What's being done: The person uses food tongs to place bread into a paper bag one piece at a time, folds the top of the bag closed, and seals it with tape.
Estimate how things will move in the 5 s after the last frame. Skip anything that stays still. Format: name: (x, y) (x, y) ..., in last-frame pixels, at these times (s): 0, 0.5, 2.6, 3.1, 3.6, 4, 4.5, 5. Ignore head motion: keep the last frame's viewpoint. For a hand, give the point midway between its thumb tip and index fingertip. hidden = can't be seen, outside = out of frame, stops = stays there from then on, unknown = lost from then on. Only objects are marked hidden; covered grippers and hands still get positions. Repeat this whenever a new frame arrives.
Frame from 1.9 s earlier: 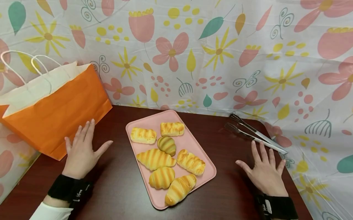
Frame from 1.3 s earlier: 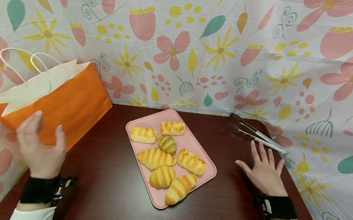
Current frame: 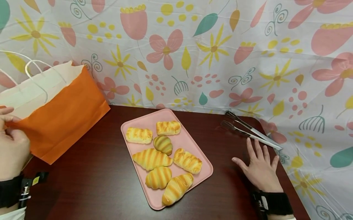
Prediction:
orange paper bag: (56, 114) (67, 115) hidden (83, 101) stops
left hand: (20, 123) (24, 129) unknown

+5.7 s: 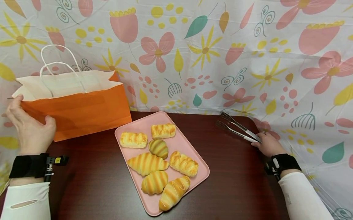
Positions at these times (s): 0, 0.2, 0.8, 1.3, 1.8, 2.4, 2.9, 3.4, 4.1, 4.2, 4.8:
metal food tongs with white handles: (243, 130) (243, 130) (238, 126) (219, 125) (201, 128) (191, 129) (189, 129) (189, 129) (190, 125) (190, 123) (189, 107)
short rectangular golden bread: (163, 131) (163, 131) (163, 131) (163, 131) (163, 131) (163, 131) (163, 131) (163, 130) (164, 126) (164, 124) (162, 107)
right hand: (261, 140) (261, 142) (254, 135) (236, 131) (217, 130) (207, 130) (205, 131) (205, 131) (207, 127) (207, 126) (209, 109)

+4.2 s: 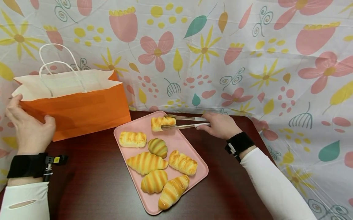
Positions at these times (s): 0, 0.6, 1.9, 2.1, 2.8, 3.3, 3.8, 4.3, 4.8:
metal food tongs with white handles: (189, 122) (188, 106) (150, 63) (137, 63) (107, 72) (101, 81) (99, 88) (100, 91) (103, 94)
short rectangular golden bread: (163, 123) (161, 107) (118, 64) (106, 65) (81, 78) (78, 90) (85, 94) hidden hidden
right hand: (206, 125) (208, 108) (175, 65) (161, 62) (131, 71) (120, 79) (114, 89) (115, 91) (116, 93)

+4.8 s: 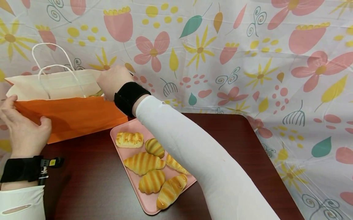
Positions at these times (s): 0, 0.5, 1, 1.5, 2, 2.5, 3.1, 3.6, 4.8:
metal food tongs with white handles: (99, 94) (99, 95) (99, 95) (99, 93) (102, 90) (112, 83) (121, 73) (149, 76) (198, 126)
right hand: (112, 93) (112, 93) (113, 94) (112, 95) (116, 92) (128, 85) (145, 73) (173, 84) (217, 133)

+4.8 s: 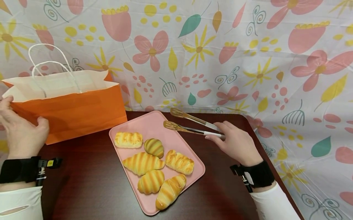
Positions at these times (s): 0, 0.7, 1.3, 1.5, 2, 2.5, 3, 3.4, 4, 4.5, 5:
metal food tongs with white handles: (197, 126) (204, 152) (207, 162) (207, 164) (207, 167) stops
right hand: (216, 133) (223, 157) (226, 168) (225, 170) (225, 174) (226, 176) stops

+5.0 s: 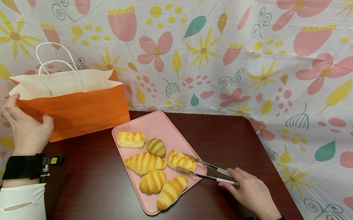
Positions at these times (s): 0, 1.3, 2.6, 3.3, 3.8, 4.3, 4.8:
metal food tongs with white handles: (208, 170) (211, 166) (209, 156) (200, 145) (198, 135) (198, 124) (195, 116)
long ridged golden bread: (181, 161) (184, 155) (182, 145) (172, 135) (170, 127) (170, 116) (165, 108)
right hand: (229, 178) (231, 173) (229, 163) (221, 151) (220, 141) (221, 131) (217, 122)

